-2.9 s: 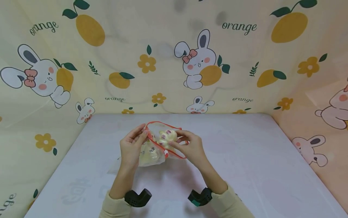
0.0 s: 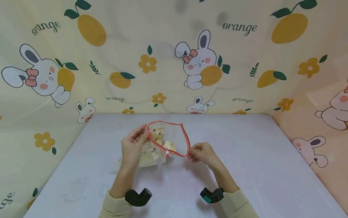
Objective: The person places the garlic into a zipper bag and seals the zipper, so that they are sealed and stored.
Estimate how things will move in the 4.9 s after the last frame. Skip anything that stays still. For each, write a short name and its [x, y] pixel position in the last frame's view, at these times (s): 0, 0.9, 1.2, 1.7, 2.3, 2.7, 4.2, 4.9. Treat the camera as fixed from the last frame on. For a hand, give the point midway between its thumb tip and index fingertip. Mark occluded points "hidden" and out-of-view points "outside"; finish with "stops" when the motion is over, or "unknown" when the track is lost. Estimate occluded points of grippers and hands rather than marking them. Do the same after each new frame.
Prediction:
left hand: [150, 128] [169, 137] [174, 140] [179, 144] [184, 149] [187, 153] [192, 154] [193, 180]
right hand: [191, 152] [194, 148] [194, 148] [194, 148] [194, 149] [195, 149] [198, 163] [195, 176]

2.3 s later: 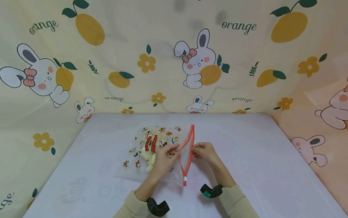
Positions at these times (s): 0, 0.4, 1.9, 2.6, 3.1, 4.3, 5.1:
left hand: [184, 149] [186, 152] [191, 154] [193, 179] [199, 184] [201, 174] [201, 174]
right hand: [194, 149] [195, 149] [198, 163] [195, 175] [196, 171] stops

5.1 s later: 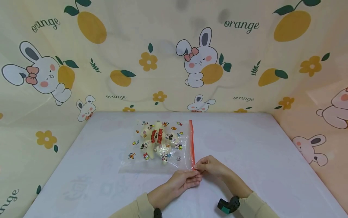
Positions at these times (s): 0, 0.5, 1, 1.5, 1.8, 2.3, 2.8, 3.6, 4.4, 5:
right hand: [197, 169] [196, 167] [196, 165] [195, 163] [195, 162] [195, 160] [195, 157] [194, 154] [194, 152] [194, 150]

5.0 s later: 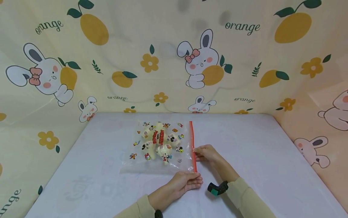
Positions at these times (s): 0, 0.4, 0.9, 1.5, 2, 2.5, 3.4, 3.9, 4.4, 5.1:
right hand: [195, 151] [195, 150] [195, 147] [196, 150] [195, 149] [195, 148] [195, 145] [195, 144] [196, 143] [196, 139]

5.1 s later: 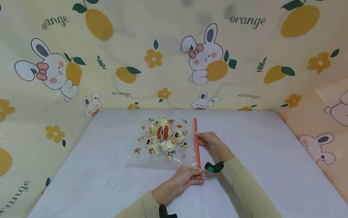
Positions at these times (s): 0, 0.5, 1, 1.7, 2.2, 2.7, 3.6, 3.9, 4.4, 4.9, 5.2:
right hand: [199, 135] [198, 134] [199, 133] [199, 131] [199, 131] [199, 128] [199, 127] stops

